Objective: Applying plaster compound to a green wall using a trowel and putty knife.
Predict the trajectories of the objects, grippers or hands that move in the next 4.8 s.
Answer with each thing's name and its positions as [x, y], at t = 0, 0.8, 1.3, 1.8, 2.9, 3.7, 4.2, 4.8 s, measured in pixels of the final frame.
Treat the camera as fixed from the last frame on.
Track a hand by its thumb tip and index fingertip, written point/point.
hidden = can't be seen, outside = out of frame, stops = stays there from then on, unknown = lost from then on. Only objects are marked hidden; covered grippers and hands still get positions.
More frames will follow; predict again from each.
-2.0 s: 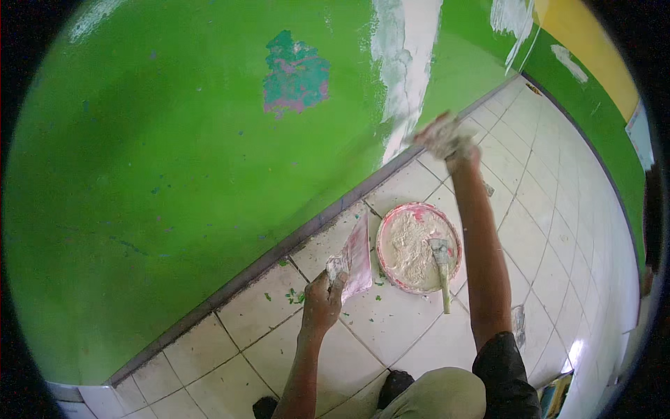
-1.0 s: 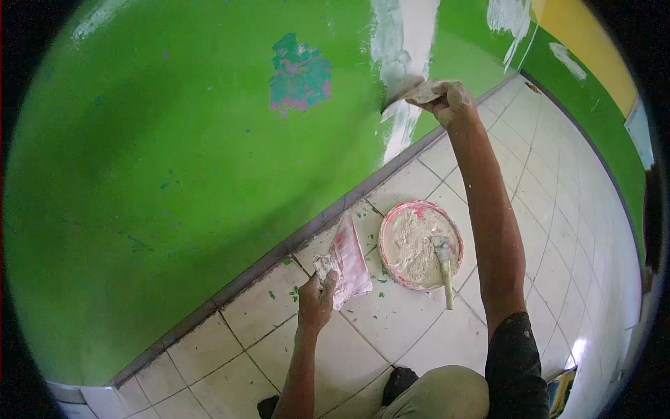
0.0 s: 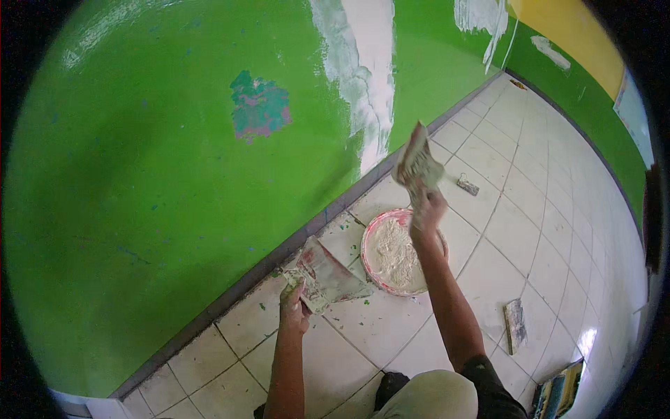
large wide plaster scraper: [323, 279] [321, 287] [317, 287] [320, 289] [321, 284] [359, 277] [376, 268] [355, 258]
smaller red plaster scraper: [418, 162] [398, 166] [389, 83] [385, 133] [380, 76] [433, 247] [439, 283] [455, 254]
left hand: [302, 281]/[307, 275] [298, 292]/[301, 287] [293, 292]/[298, 285] [297, 293]/[301, 287] [297, 288]/[302, 281] [340, 286]/[340, 282] [359, 276]/[359, 273] [333, 268]/[337, 260]
right hand: [419, 182]/[416, 182] [406, 162]/[402, 162] [402, 73]/[396, 76] [385, 152]/[385, 152] [390, 67]/[387, 69] [450, 268]/[445, 257] [437, 288]/[432, 282] [466, 271]/[462, 262]

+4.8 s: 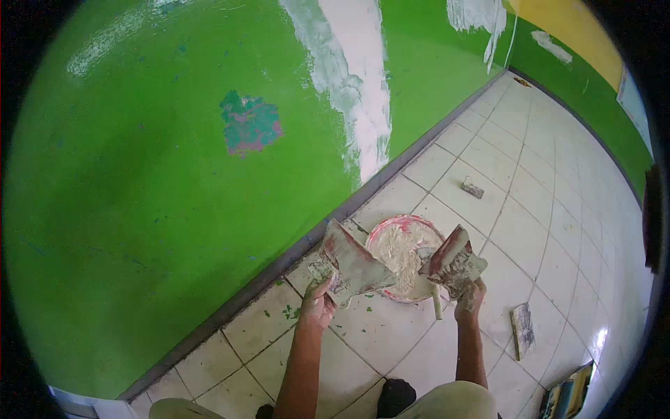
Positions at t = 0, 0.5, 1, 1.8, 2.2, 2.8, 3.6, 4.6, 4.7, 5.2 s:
large wide plaster scraper: [352, 266] [346, 269] [337, 274] [337, 273] [325, 296] [355, 263] [330, 249] [313, 233] [311, 234] [263, 281]
smaller red plaster scraper: [455, 261] [449, 262] [433, 236] [405, 283] [411, 250] [408, 226] [495, 221] [390, 280] [370, 281] [316, 311]
narrow putty knife with handle: [433, 288] [433, 288] [433, 288] [433, 288] [433, 288] [433, 288] [433, 288] hidden hidden [393, 303]
pink plaster bucket: [406, 258] [406, 258] [404, 257] [358, 294] stops
left hand: [330, 276]/[334, 268] [330, 278]/[333, 274] [324, 280]/[325, 281] [314, 279]/[319, 278] [305, 299]/[308, 293] [331, 271]/[341, 267] [287, 266]/[326, 263] [276, 254]/[304, 256] [271, 254]/[298, 252] [232, 292]/[253, 286]
right hand: [466, 278]/[463, 269] [473, 266]/[465, 264] [458, 236]/[449, 235] [428, 270]/[420, 274] [432, 248]/[423, 249] [436, 237]/[425, 235] [507, 262]/[504, 258] [336, 321]/[330, 316] [343, 329]/[348, 311] [377, 325]/[401, 313]

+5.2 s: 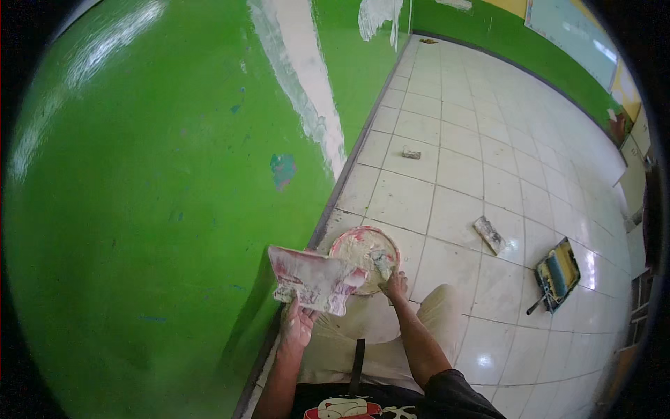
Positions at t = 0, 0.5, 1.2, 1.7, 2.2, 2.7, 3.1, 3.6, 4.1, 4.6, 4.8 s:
large wide plaster scraper: [311, 279] [313, 283] [323, 287] [334, 290] [327, 307] [325, 306] [333, 287] [352, 266] [340, 263] [335, 266] [332, 263]
smaller red plaster scraper: [355, 280] [356, 290] [364, 294] [354, 278] [356, 296] [356, 294] [357, 281] [354, 295] [350, 313] [350, 316] [343, 311]
narrow putty knife with handle: [383, 267] [389, 263] [403, 249] [390, 238] [370, 246] [359, 259] [374, 247] [374, 247] [376, 240] [385, 240] [399, 238]
left hand: [295, 295]/[302, 287] [295, 302]/[301, 293] [303, 302]/[309, 298] [310, 309]/[315, 304] [306, 323]/[313, 321] [299, 325]/[307, 323] [308, 299]/[314, 299] [324, 278]/[328, 286] [314, 294]/[318, 274] [311, 272]/[318, 269] [311, 270]/[316, 273]
right hand: [383, 282]/[395, 268] [391, 276]/[397, 268] [417, 254]/[415, 250] [407, 240]/[401, 236] [385, 245]/[377, 242] [373, 260]/[367, 256] [391, 255]/[390, 245] [397, 256]/[391, 246] [400, 241]/[393, 234] [411, 241]/[404, 235] [415, 247]/[411, 238]

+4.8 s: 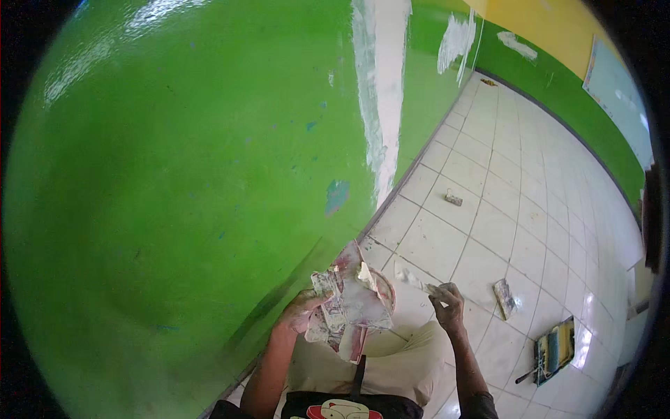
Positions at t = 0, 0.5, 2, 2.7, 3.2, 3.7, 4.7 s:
large wide plaster scraper: [351, 293] [348, 297] [350, 304] [335, 306] [320, 315] [323, 315] [329, 313]
smaller red plaster scraper: [349, 341] [347, 338] [359, 338] [340, 342] [317, 352] [320, 354] [324, 351]
narrow putty knife with handle: [421, 285] [378, 291] [379, 318] [378, 304] [394, 302] [395, 286] [383, 316]
left hand: [329, 295]/[333, 298] [333, 301]/[333, 299] [339, 308]/[341, 310] [317, 315]/[320, 309] [302, 320]/[307, 316] stops
right hand: [432, 296]/[432, 288] [406, 313]/[397, 300] [388, 351]/[382, 329] [384, 317]/[383, 307] [409, 308]/[407, 304] [413, 283]/[409, 282] [395, 316]/[395, 316]

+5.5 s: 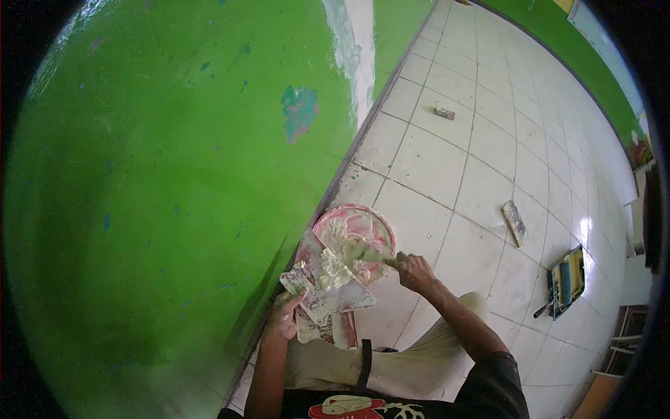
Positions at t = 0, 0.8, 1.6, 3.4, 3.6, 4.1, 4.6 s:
large wide plaster scraper: [325, 280] [330, 275] [330, 273] [356, 267] [354, 266] [352, 265] [354, 256]
smaller red plaster scraper: [330, 328] [334, 326] [334, 319] [343, 321] [341, 322] [339, 323] [339, 313]
narrow putty knife with handle: [375, 257] [384, 248] [393, 246] [411, 267] [415, 262] [396, 265] [411, 256]
left hand: [301, 292]/[305, 281] [304, 290]/[310, 282] [309, 286]/[312, 275] [328, 271]/[331, 269] [331, 265]/[334, 265] [321, 271]/[321, 272] [321, 259]/[323, 255]
right hand: [401, 270]/[386, 262] [408, 264]/[400, 258] [413, 253]/[405, 250] [434, 281]/[430, 274] [444, 279]/[440, 271] [408, 283]/[410, 271] [427, 265]/[414, 274]

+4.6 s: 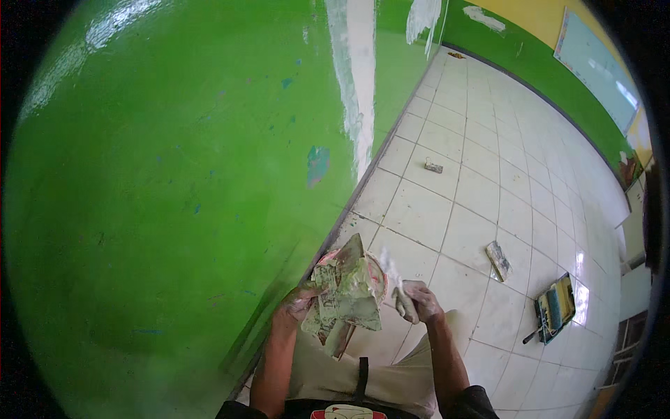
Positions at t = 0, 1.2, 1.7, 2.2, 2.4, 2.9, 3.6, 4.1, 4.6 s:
large wide plaster scraper: [348, 285] [342, 269] [353, 264] [337, 261] [342, 261] [348, 257] [354, 256] [354, 256] [366, 262]
smaller red plaster scraper: [333, 334] [362, 308] [383, 300] [412, 299] [433, 290] [441, 293] [423, 271] [413, 276] [401, 266]
narrow putty knife with handle: [396, 283] hidden hidden [376, 306] stops
left hand: [319, 286]/[321, 284] [328, 283]/[330, 278] [337, 282]/[340, 277] [327, 277]/[333, 270] [331, 277]/[336, 271] [337, 275]/[342, 268] [345, 274]/[347, 268] [353, 280]/[355, 277] [362, 298]/[356, 288]
right hand: [409, 288]/[399, 297] [382, 303]/[385, 296] [394, 296]/[389, 295] [440, 305]/[435, 304] [459, 296]/[454, 294] [449, 304]/[446, 300] [448, 276]/[438, 267] [425, 277]/[420, 272] [413, 262]/[407, 257]

